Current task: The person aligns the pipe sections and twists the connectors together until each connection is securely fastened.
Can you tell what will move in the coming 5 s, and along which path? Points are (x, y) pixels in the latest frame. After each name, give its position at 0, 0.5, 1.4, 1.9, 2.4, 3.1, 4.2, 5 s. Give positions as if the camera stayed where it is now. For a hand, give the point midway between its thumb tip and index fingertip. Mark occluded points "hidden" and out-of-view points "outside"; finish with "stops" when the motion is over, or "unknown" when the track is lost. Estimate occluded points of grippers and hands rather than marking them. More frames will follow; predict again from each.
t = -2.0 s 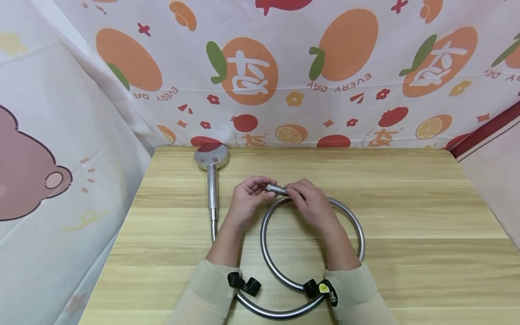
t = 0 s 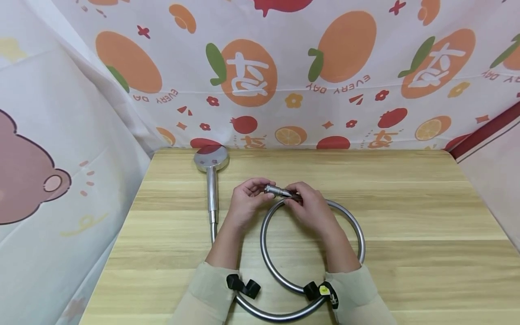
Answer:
left hand: (258, 189) (259, 189) (259, 190) (263, 192) (264, 193) (265, 193) (265, 193) (267, 197)

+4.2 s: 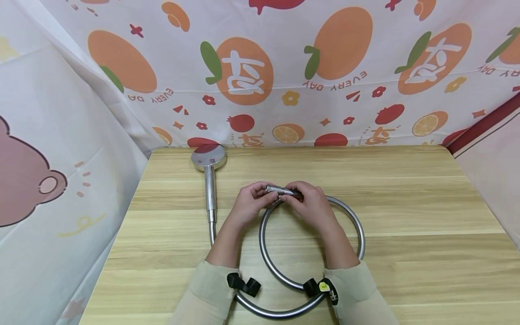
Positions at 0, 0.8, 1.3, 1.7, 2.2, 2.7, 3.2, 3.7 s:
left hand: (263, 192) (265, 196) (265, 195) (267, 201) (264, 205) (265, 202) (238, 173) (224, 167)
right hand: (270, 195) (270, 195) (270, 195) (280, 185) (332, 178) (331, 181) (332, 169) (294, 171)

